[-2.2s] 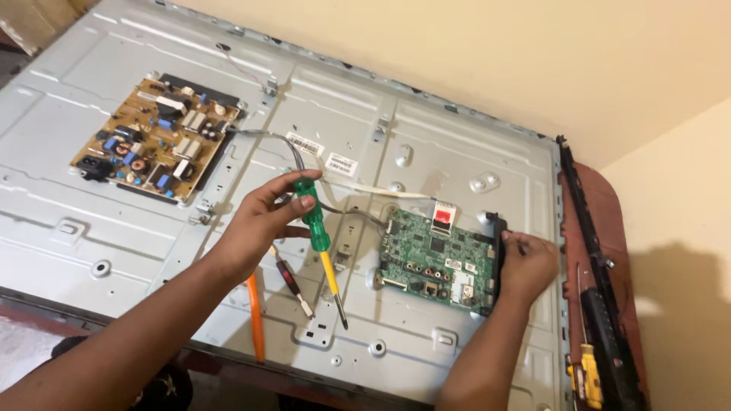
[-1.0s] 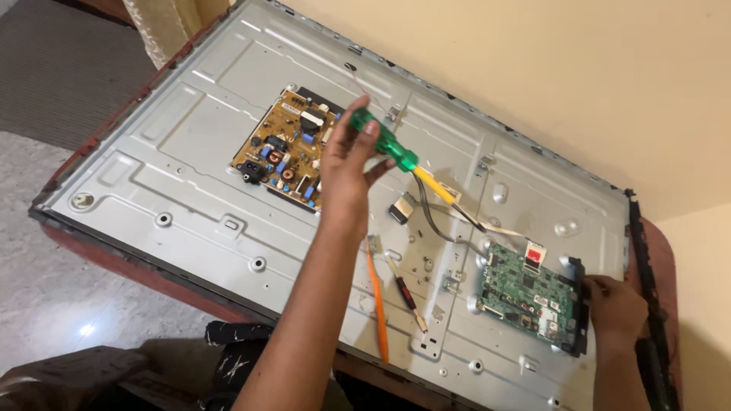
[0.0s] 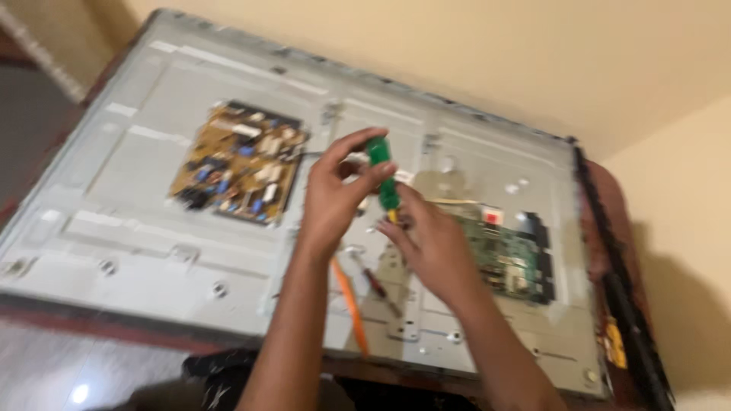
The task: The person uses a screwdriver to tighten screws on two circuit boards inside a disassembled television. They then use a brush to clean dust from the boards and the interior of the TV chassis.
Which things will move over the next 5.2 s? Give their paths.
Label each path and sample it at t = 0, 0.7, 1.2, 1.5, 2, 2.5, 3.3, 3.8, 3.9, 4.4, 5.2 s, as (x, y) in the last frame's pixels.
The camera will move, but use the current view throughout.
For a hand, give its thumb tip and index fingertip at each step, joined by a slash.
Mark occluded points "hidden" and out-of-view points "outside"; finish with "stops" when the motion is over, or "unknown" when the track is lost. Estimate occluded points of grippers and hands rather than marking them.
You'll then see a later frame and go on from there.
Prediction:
green-handled screwdriver: (389, 200) (585, 204) (584, 198) (585, 198) (596, 197) (587, 188) (592, 192) (603, 190) (600, 187) (596, 192) (584, 192)
left hand: (391, 168)/(380, 130) (512, 229)/(520, 209) (506, 235)/(516, 214) (559, 212)/(563, 178) (626, 202)/(642, 189) (617, 180)/(620, 160) (614, 178)/(647, 165) (635, 191)/(648, 164) (635, 188)/(644, 161) (612, 201)/(614, 176) (598, 202)/(605, 181)
right hand: (388, 228)/(404, 189) (580, 202)/(586, 190) (579, 195)/(582, 187) (576, 200)/(578, 190) (548, 214)/(550, 209) (546, 213)/(551, 205) (554, 209)/(550, 202) (550, 213)/(562, 203) (553, 212)/(559, 203) (557, 212)/(570, 201) (559, 213)/(560, 204)

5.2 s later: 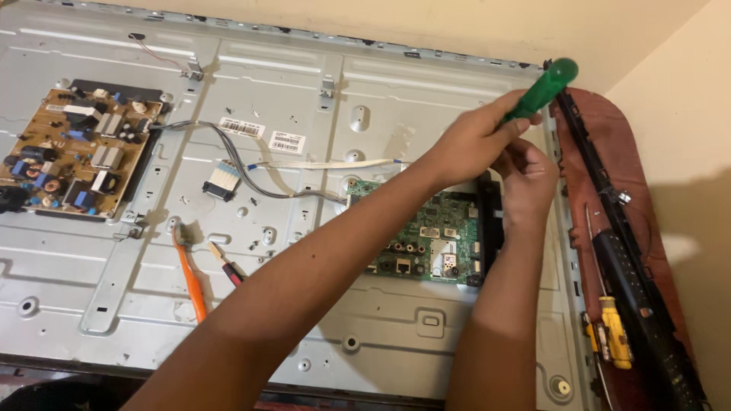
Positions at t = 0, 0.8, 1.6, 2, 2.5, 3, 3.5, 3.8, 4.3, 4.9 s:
green-handled screwdriver: (521, 112) (206, 203) (122, 169) (74, 161) (68, 161) (78, 162) (90, 163) (97, 169) (118, 220) (123, 280)
orange toothbrush: (191, 277) (191, 277) (191, 277) (191, 277) (191, 277) (191, 277) (191, 277) (191, 277) (241, 224) (435, 236)
left hand: (531, 122)/(541, 89) (220, 194)/(238, 189) (166, 160)/(195, 163) (122, 141)/(155, 155) (116, 141)/(146, 155) (122, 147)/(152, 147) (123, 151)/(152, 143) (140, 171)/(149, 148) (146, 221)/(146, 196) (154, 265)/(163, 265)
right hand: (500, 149)/(500, 136) (462, 163)/(468, 160) (437, 151)/(439, 150) (446, 155)/(448, 159) (452, 161)/(453, 158) (422, 141)/(422, 141) (212, 225)/(213, 217) (186, 270)/(192, 257) (244, 260)/(257, 242) (392, 260)/(435, 251)

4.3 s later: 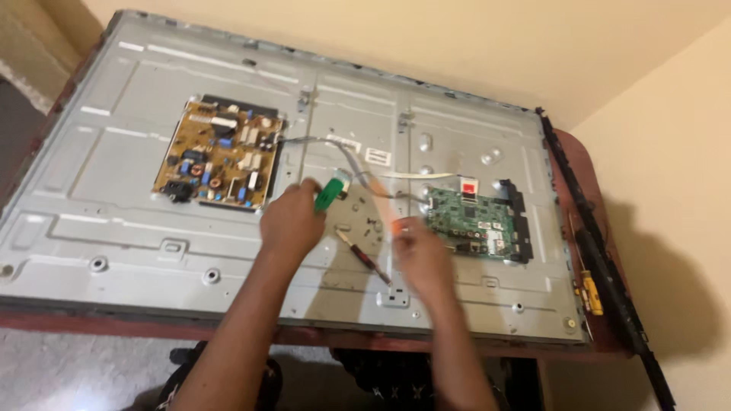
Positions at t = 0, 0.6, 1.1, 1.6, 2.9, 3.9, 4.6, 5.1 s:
green-handled screwdriver: (315, 208) (291, 255) (288, 255) (272, 245) (109, 248) (128, 252) stops
orange toothbrush: (389, 215) (499, 228) (475, 225) (503, 199) (294, 290) (377, 251) (360, 256) (351, 261)
green circuit board: (474, 225) (473, 226) (475, 226) (489, 191) (326, 264) (336, 268) (320, 271) (320, 266)
left hand: (320, 210)/(317, 192) (301, 246)/(305, 246) (320, 270)/(327, 244) (309, 248)/(321, 237) (184, 232)/(193, 219) (281, 274)/(256, 263) (258, 288)/(239, 273) (257, 280)/(246, 253)
right hand: (397, 238)/(399, 227) (474, 243)/(496, 239) (452, 250)/(480, 231) (474, 221)/(500, 215) (280, 316)/(310, 290) (385, 276)/(397, 255) (369, 280)/(379, 260) (365, 290)/(361, 266)

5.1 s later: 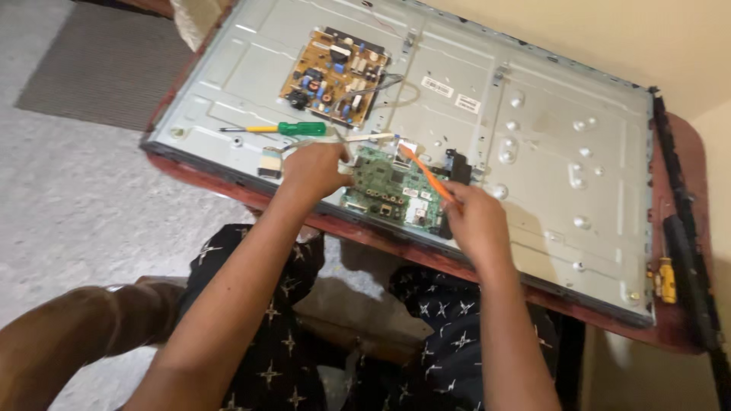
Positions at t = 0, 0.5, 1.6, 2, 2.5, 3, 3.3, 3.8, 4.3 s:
orange toothbrush: (434, 183) (406, 178) (439, 183) (434, 186) (405, 200) (398, 191) (394, 187) (386, 174) (415, 170)
left hand: (350, 184)/(344, 162) (338, 190)/(345, 149) (347, 190)/(356, 149) (347, 189)/(356, 150) stops
right hand: (445, 204)/(444, 184) (419, 189)/(410, 177) (450, 192)/(441, 182) (446, 197)/(437, 189) (424, 207)/(414, 200) (422, 201)/(413, 193) (415, 195)/(405, 187) (414, 192)/(395, 173) (438, 190)/(419, 173)

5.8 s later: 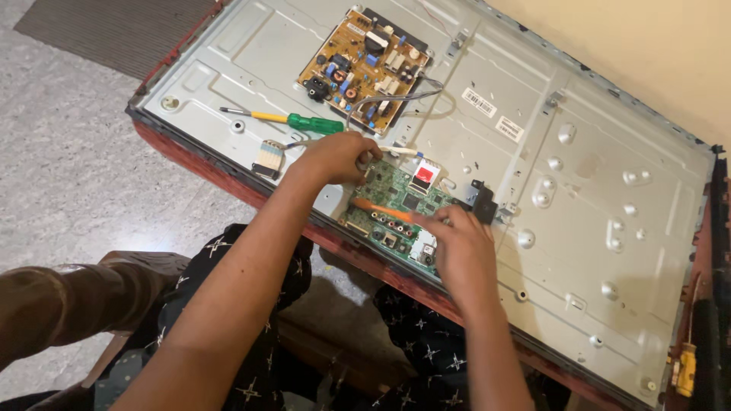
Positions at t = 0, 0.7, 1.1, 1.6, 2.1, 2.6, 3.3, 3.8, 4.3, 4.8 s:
orange toothbrush: (402, 216) (459, 212) (463, 213) (478, 229) (462, 237) (455, 240) (436, 234) (445, 252) (443, 246) (427, 245)
left hand: (360, 185)/(375, 159) (367, 182)/(375, 159) (367, 181)/(375, 158) (368, 181)/(376, 159) (368, 180)/(376, 160) (368, 182)/(377, 160) (373, 191)/(381, 159) (367, 203)/(387, 163) stops
right hand: (443, 236)/(415, 216) (488, 230)/(470, 212) (489, 234)/(476, 214) (494, 242)/(486, 226) (485, 250)/(474, 237) (482, 256)/(471, 239) (459, 253)/(447, 234) (466, 267)/(452, 247) (467, 261)/(452, 241) (448, 259)/(434, 240)

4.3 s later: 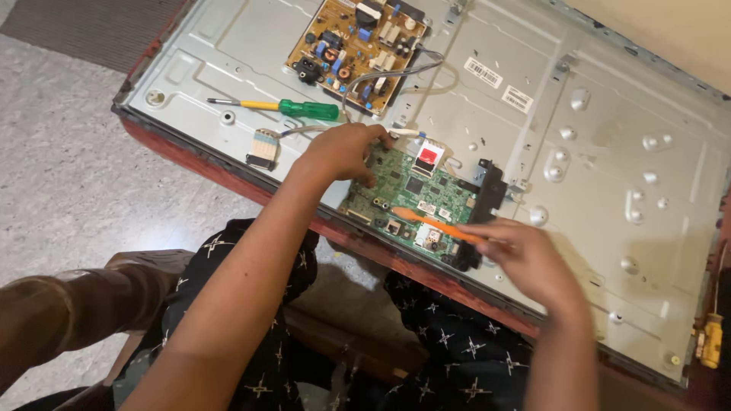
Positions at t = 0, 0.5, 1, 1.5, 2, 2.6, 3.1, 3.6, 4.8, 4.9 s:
orange toothbrush: (448, 228) (430, 228) (428, 215) (429, 213) (472, 205) (497, 220) (518, 212) (508, 225) (487, 218) (496, 232)
right hand: (473, 242)/(456, 223) (453, 241)/(437, 222) (455, 233)/(440, 213) (457, 232)/(441, 216) (487, 223)/(478, 202) (511, 238)/(505, 222) (537, 236)/(533, 214) (511, 251)/(519, 222) (476, 244)/(495, 193) (485, 258)/(503, 206)

